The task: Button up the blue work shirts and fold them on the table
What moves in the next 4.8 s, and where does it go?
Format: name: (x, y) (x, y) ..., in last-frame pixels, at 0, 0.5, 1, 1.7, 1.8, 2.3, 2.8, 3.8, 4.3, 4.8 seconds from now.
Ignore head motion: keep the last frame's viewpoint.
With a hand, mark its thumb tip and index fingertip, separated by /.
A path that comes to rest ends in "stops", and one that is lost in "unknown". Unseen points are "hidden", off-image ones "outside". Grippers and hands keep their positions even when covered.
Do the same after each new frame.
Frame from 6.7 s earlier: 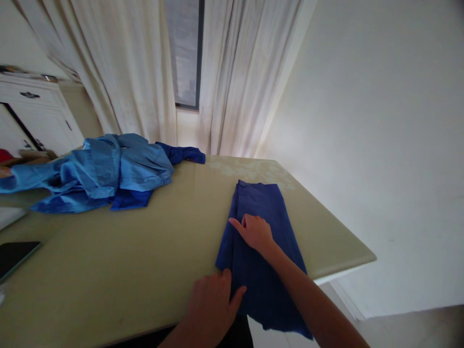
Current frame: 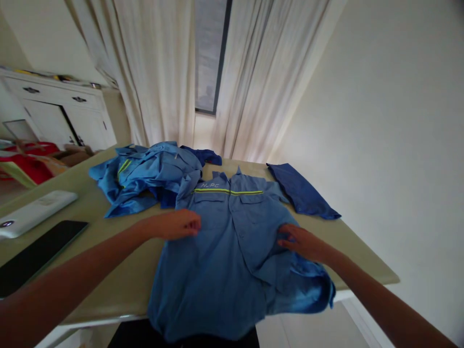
light blue work shirt with yellow stripe: (228, 246) (225, 241) (211, 244) (215, 239) (214, 239) (217, 234) stops
left hand: (193, 232)/(197, 229) (174, 185)/(175, 182) (204, 210)/(204, 205) (213, 204)/(217, 201) (212, 203)/(217, 201) (213, 205)/(219, 206) (217, 209)/(221, 208) stops
right hand: (282, 246)/(278, 234) (264, 240)/(263, 230) (233, 218)/(240, 223) (217, 203)/(219, 203) (215, 204)/(220, 203) (221, 206)/(222, 207) (222, 210)/(222, 209) (222, 206)/(225, 208) stops

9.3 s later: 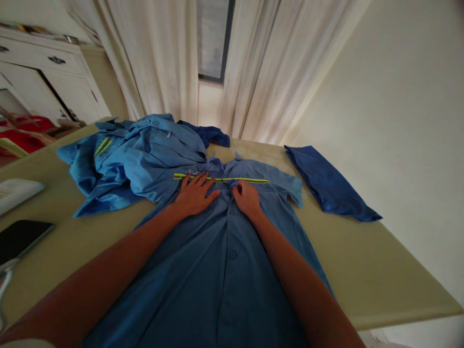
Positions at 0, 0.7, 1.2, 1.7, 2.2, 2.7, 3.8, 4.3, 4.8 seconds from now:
left hand: (218, 191)/(217, 179) (214, 179)/(220, 177) (234, 206)/(232, 208) (233, 207)/(231, 207) (233, 207)/(230, 209) (232, 209)/(230, 211) stops
right hand: (235, 187)/(234, 189) (238, 208)/(238, 205) (239, 206)/(235, 209) (238, 208)/(235, 209) (240, 205)/(238, 208) (239, 205)/(236, 206) (242, 209)/(239, 209) stops

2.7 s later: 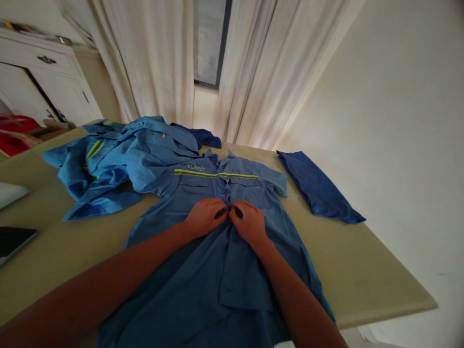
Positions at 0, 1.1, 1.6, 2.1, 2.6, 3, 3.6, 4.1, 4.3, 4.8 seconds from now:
left hand: (226, 213)/(223, 216) (226, 219)/(225, 219) (226, 214)/(225, 216) (226, 215)/(223, 217) (227, 215)/(223, 217) (227, 212)/(224, 213) (226, 215)/(227, 217) (216, 190)/(218, 190) (213, 187)/(216, 188) (226, 222)/(228, 214)
right hand: (233, 210)/(230, 210) (235, 214)/(233, 213) (234, 214)/(232, 213) (234, 213)/(232, 213) (233, 213)/(232, 212) (234, 212)/(232, 211) (234, 209)/(232, 211) (240, 202)/(242, 199) (225, 219)/(232, 215) (233, 218)/(232, 220)

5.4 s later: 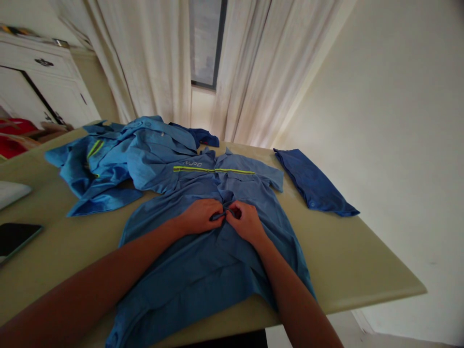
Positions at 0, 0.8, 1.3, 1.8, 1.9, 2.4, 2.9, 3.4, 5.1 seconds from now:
light blue work shirt with yellow stripe: (218, 222) (218, 224) (218, 224) (218, 225) (217, 225) (218, 225) (218, 225) (220, 226) (215, 248)
left hand: (221, 218)/(218, 219) (223, 222)/(219, 221) (222, 220)/(219, 220) (223, 221)/(222, 219) (222, 218)/(222, 217) (220, 216)/(221, 218) (221, 215)/(221, 217) (225, 211)/(220, 216) (170, 267)/(178, 258)
right hand: (228, 212)/(228, 214) (231, 216)/(230, 218) (230, 216)/(229, 215) (232, 219)/(231, 219) (231, 218)/(232, 219) (228, 216)/(228, 219) (229, 213)/(229, 217) (226, 213)/(225, 216) outside/(267, 330)

